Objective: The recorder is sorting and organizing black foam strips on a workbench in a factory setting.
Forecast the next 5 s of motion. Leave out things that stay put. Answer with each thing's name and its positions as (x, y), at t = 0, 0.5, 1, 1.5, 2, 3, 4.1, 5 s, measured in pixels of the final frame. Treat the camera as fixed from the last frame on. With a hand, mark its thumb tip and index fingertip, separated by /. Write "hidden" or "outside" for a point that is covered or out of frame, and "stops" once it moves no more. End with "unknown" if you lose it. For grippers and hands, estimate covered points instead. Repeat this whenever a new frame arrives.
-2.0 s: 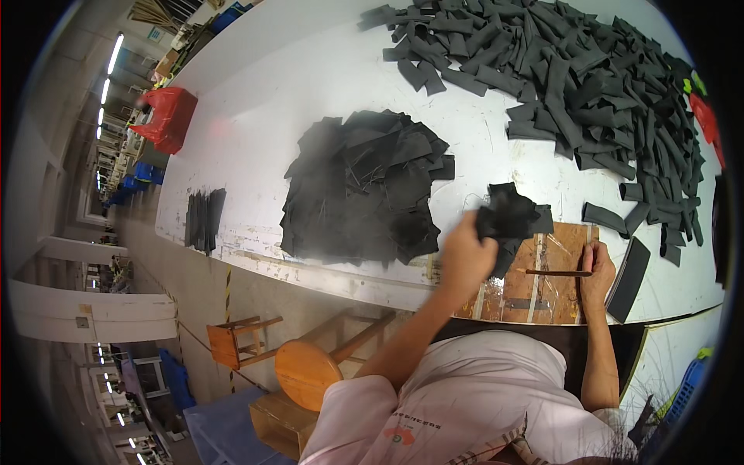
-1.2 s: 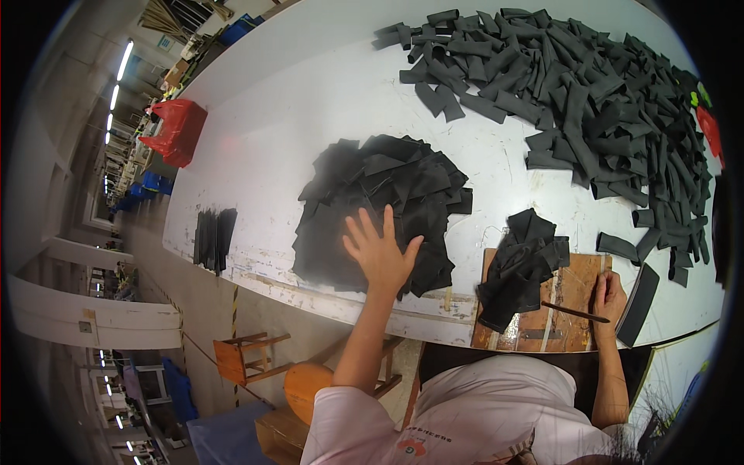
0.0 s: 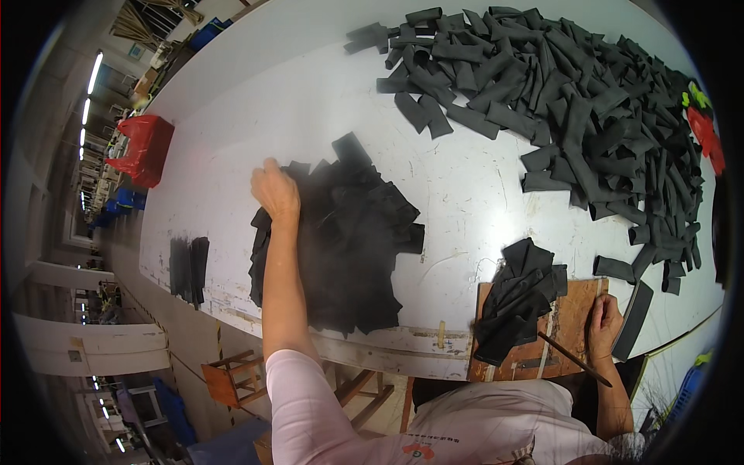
black fabric sleeve: (350, 149) (362, 132) (371, 132) (371, 132) (374, 121) hidden (448, 298) (448, 298)
left hand: (282, 167)/(275, 161) (346, 167)/(339, 159) (289, 163)/(285, 156) (305, 140)/(299, 134) (383, 138)/(374, 134) (490, 297)/(485, 269) (491, 391)/(490, 383) (513, 394)/(513, 387)
right hand: (602, 300)/(601, 302) (602, 300)/(600, 302) (600, 299)/(598, 300) (602, 298)/(600, 301) (601, 299)/(600, 302) (597, 295)/(597, 295) (521, 398)/(520, 394) (534, 398)/(539, 397)

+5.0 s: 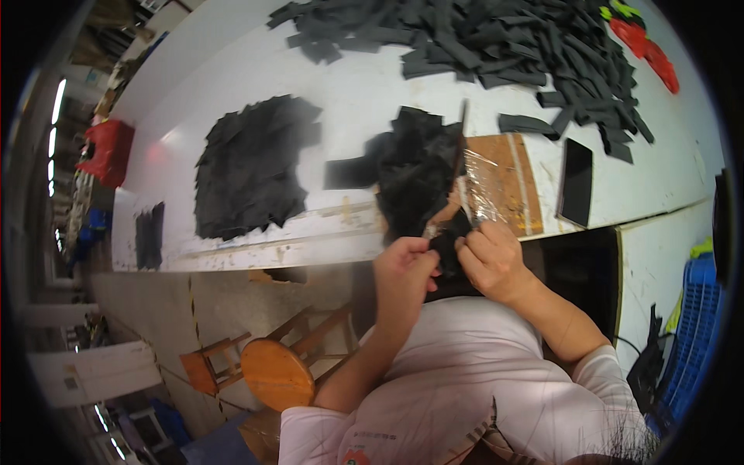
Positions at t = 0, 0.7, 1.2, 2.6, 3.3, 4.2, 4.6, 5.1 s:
black fabric sleeve: (349, 173) (349, 173) (349, 173) (349, 173) (349, 173) (349, 173) (349, 173) (337, 163)
black fabric sleeve: (448, 245) (445, 241) (442, 223) (448, 152) (441, 139) (456, 155) (437, 157) (478, 116)
left hand: (433, 253)/(432, 246) (436, 239)/(434, 235) (430, 232)/(423, 213) (430, 153)/(441, 131) (445, 137)/(450, 129) (462, 149)/(466, 126) (412, 141)/(413, 127) (353, 147)/(351, 138)
right hand: (467, 260)/(471, 256) (455, 248)/(453, 237) (449, 233)/(454, 245) (452, 130)/(460, 153) (458, 170)/(475, 169) (460, 166)/(447, 150) (464, 179)/(462, 164) (471, 111)/(471, 120)

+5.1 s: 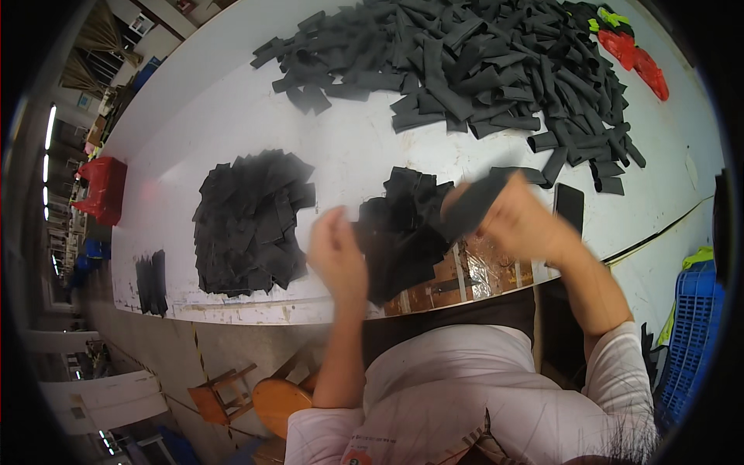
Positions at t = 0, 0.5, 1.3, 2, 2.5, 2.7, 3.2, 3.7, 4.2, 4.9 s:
black fabric sleeve: (333, 229) (324, 220) (428, 298) (421, 287) (431, 291) (420, 292) (406, 298) (430, 305) (453, 263) (430, 246)
left hand: (350, 222)/(348, 211) (303, 241)/(303, 237) (394, 306)/(398, 300) (410, 303)/(416, 295) (428, 301)/(424, 296) (411, 297)/(405, 291) (391, 305)/(386, 281) (431, 315)/(427, 290) (417, 243)/(442, 225) (416, 239)/(422, 215)
right hand: (468, 199)/(467, 207) (442, 286)/(456, 249) (440, 293)/(438, 285) (441, 298)/(436, 290) (429, 304)/(431, 291) (426, 299)/(426, 290) (413, 305)/(417, 313) (442, 293)/(443, 295) (465, 228)/(475, 245) (442, 229)/(449, 239)

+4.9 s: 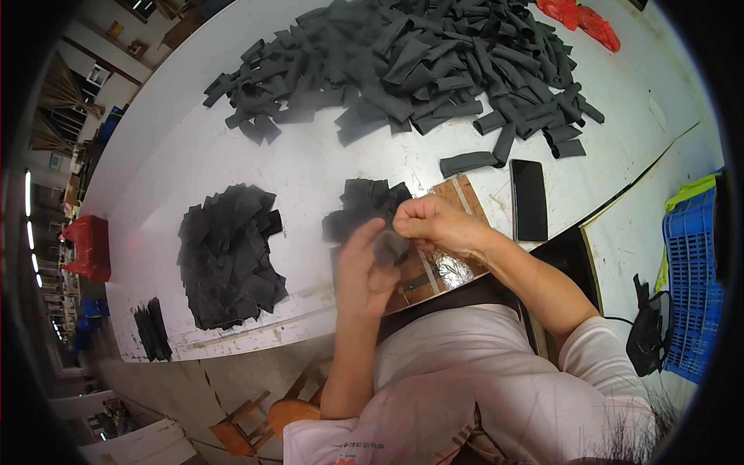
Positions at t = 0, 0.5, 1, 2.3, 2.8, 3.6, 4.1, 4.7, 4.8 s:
black fabric sleeve: (391, 246) (360, 252) (410, 243) (398, 42) hidden hidden hidden hidden hidden
black fabric sleeve: hidden hidden hidden hidden (301, 207) (369, 290) (364, 302) (361, 303) (354, 295)
left hand: (372, 243)/(375, 220) (357, 259)/(354, 248) (423, 243)/(415, 232) (344, 187)/(321, 181) (280, 202)/(274, 205) (356, 327)/(356, 309) (375, 310)/(366, 309) (355, 313)/(348, 294) (352, 302)/(344, 288)
right hand: (394, 230)/(403, 237) (396, 262)/(400, 235) (409, 255)/(419, 246) (388, 88)/(398, 120) (393, 296)/(396, 268) (368, 283)/(358, 278) (370, 314)/(370, 303) (370, 294)/(370, 296) (358, 299)/(362, 304)

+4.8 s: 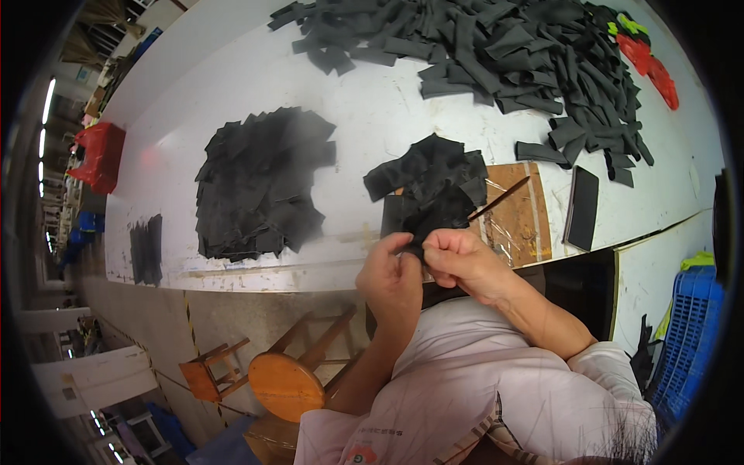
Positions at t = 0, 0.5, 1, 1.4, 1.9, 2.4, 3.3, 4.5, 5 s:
black fabric sleeve: (416, 250) (466, 271) (481, 195) (493, 193) (501, 197) (476, 198) hidden hidden hidden
black fabric sleeve: hidden hidden hidden hidden hidden hidden (384, 193) (417, 247) (406, 248)
left hand: (407, 259)/(405, 241) (453, 265)/(453, 246) (442, 183)/(465, 172) (494, 202)/(499, 180) (519, 209)/(518, 190) (463, 188)/(472, 173) (364, 185)/(364, 190) (396, 266)/(395, 258) (392, 256)/(385, 245)
right hand: (425, 255)/(426, 262) (480, 256)/(481, 262) (494, 189)/(499, 206) (510, 194)/(510, 179) (504, 212)/(513, 211) (491, 217)/(503, 212) (499, 231)/(514, 199) (437, 235)/(436, 217) (421, 247)/(418, 238)

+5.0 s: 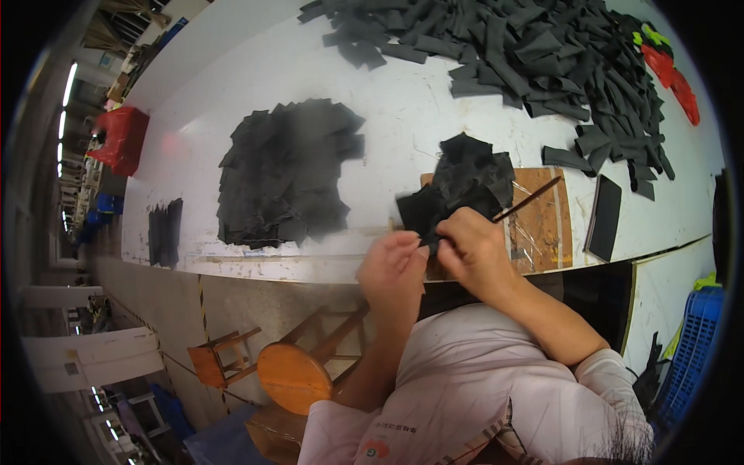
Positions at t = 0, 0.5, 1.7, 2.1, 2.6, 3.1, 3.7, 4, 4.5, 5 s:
black fabric sleeve: (430, 243) (435, 242) (509, 198) (492, 181) (516, 198) (504, 196) hidden hidden hidden hidden
black fabric sleeve: hidden hidden hidden hidden hidden hidden (454, 158) (456, 143) (480, 231) (479, 235)
left hand: (416, 250)/(409, 239) (419, 255)/(413, 228) (505, 188)/(501, 152) (472, 184)/(474, 176) (544, 203)/(539, 181) (487, 172)/(489, 163) (447, 147)/(437, 146) (442, 129)/(435, 130) (461, 226)/(459, 214) (457, 243)/(460, 240)
right hand: (445, 243)/(444, 233) (445, 244)/(448, 250) (513, 198)/(510, 205) (514, 216)/(536, 207) (520, 218)/(523, 214) (525, 212)/(536, 214) (540, 220)/(536, 221) (511, 260)/(509, 256) (475, 257)/(482, 244) (497, 259)/(498, 246)

